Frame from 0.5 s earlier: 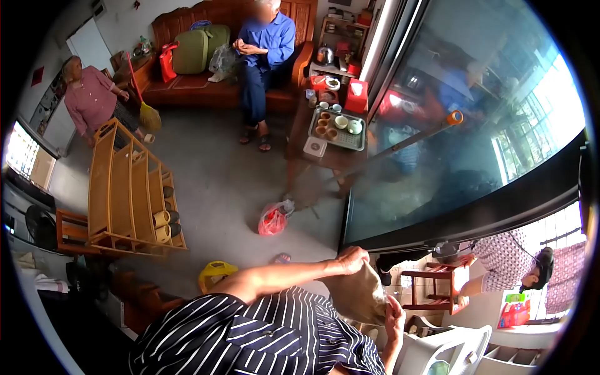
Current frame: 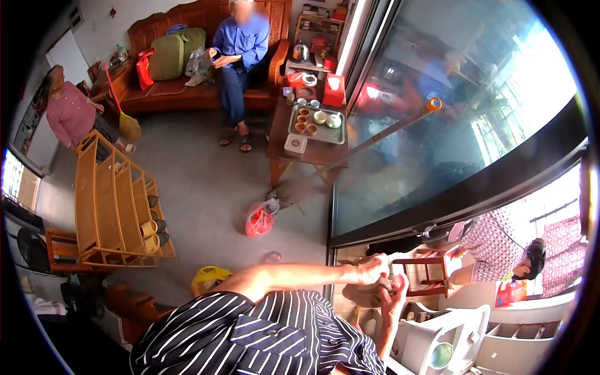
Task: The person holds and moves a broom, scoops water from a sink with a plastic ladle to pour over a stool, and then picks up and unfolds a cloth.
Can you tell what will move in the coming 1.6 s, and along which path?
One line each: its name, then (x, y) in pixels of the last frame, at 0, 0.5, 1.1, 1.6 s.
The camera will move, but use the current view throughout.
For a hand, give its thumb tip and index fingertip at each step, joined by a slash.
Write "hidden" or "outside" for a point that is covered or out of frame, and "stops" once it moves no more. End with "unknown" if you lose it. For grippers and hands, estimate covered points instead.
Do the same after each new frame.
beige cloth: (368, 292) (371, 288) (415, 326) (404, 330)
left hand: (382, 277)/(384, 276) (369, 275)/(377, 265) (260, 256)/(260, 256) (264, 255)/(261, 255)
right hand: (382, 289)/(394, 276) (399, 291)/(400, 284) (430, 336)/(434, 329) (424, 345)/(428, 341)

